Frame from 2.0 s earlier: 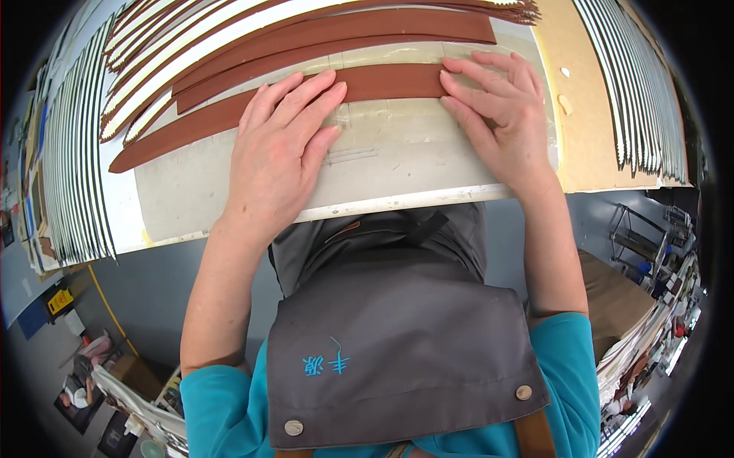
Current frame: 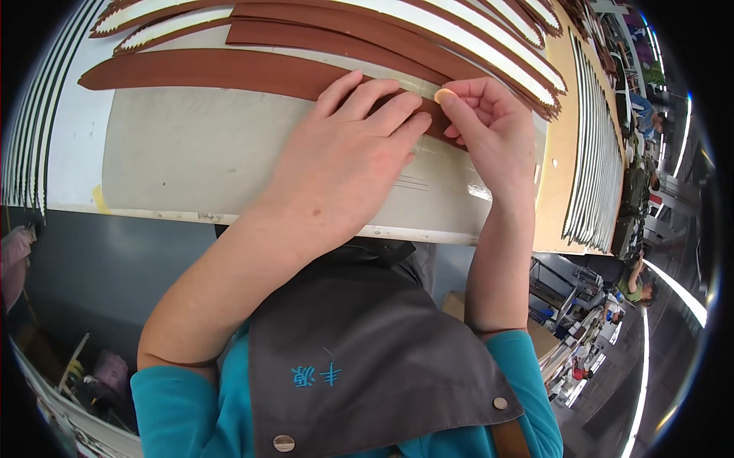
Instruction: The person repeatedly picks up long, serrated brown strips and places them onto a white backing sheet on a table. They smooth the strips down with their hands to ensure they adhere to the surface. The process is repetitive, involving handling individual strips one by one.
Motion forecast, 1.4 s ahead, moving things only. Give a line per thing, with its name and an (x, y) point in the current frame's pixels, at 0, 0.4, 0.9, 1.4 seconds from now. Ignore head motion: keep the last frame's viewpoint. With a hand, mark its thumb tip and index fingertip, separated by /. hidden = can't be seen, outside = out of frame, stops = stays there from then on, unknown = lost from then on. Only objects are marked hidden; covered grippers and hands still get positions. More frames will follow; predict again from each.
small yellow tailor's chalk: (443, 95) (437, 98) (450, 117) (432, 126)
right hand: (442, 97)/(443, 95) (438, 97)/(440, 97) (450, 116)/(456, 111) (432, 128)/(436, 127)

